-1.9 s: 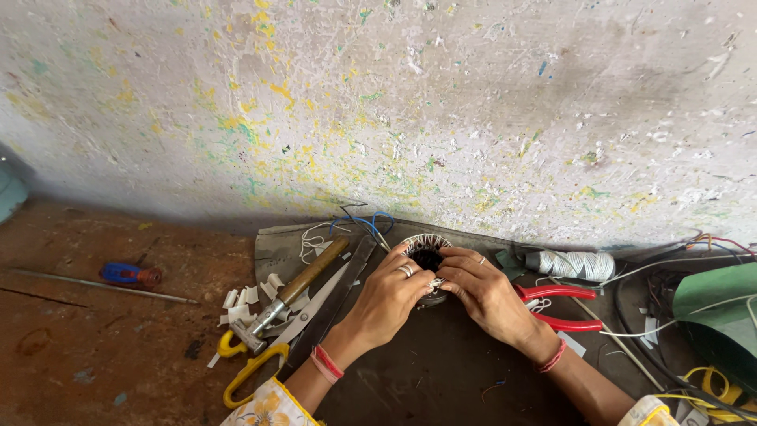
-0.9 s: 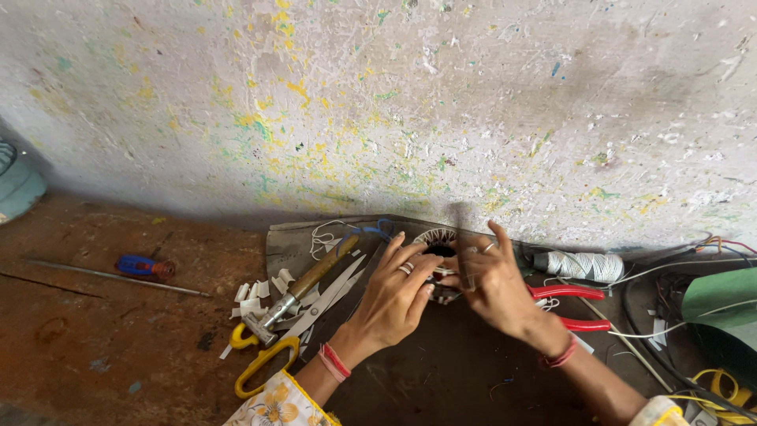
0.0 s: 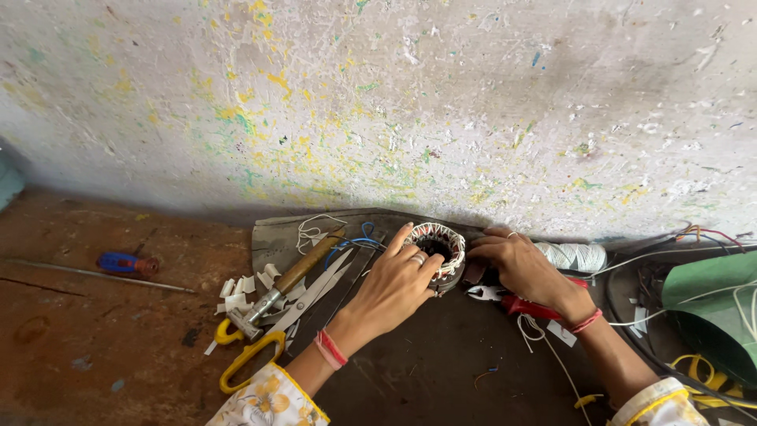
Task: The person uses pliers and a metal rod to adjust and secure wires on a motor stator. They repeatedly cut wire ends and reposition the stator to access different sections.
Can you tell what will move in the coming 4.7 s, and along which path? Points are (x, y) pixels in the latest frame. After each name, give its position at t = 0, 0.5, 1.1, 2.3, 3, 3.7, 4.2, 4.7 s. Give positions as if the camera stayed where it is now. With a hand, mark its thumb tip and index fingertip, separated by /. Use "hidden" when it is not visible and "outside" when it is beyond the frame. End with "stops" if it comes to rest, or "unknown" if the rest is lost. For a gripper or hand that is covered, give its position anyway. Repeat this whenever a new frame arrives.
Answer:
wire-wound motor stator: (434, 256) (435, 251) (407, 249) (415, 257) stops
reddish-brown sandpaper strip: (477, 270) (491, 250) (492, 220) hidden (445, 319) (443, 289) (439, 267) hidden
left hand: (436, 293)/(442, 253) (446, 285)/(437, 262) (399, 216)/(401, 225) (418, 229)/(420, 233) (422, 232)/(417, 207) (430, 261)/(443, 234) (427, 263)/(443, 233) (424, 267)/(441, 235)
right hand: (498, 263)/(470, 252) (512, 246)/(501, 243) (507, 227)/(499, 224) (453, 294)/(426, 274) (431, 322)/(452, 297) (449, 309)/(443, 277) (443, 283)/(436, 266) (432, 281)/(426, 271)

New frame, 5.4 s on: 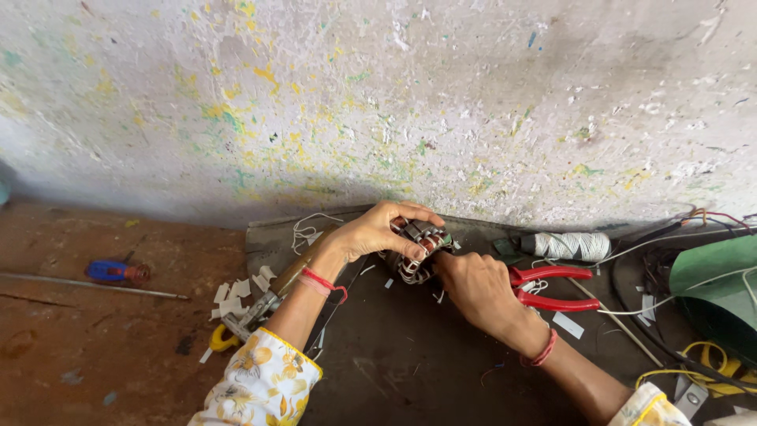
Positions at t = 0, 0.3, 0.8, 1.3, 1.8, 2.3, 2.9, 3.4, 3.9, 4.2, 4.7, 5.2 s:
right hand: (440, 270)/(445, 269) (437, 269)/(441, 269) (431, 273)/(435, 270) (432, 274)/(438, 264) (431, 275)/(437, 261) (433, 275)/(436, 263) (431, 275)/(432, 261) (427, 278)/(426, 266) (432, 281)/(432, 270) (445, 285)/(431, 266) (442, 286)/(434, 277) (443, 294)/(433, 277)

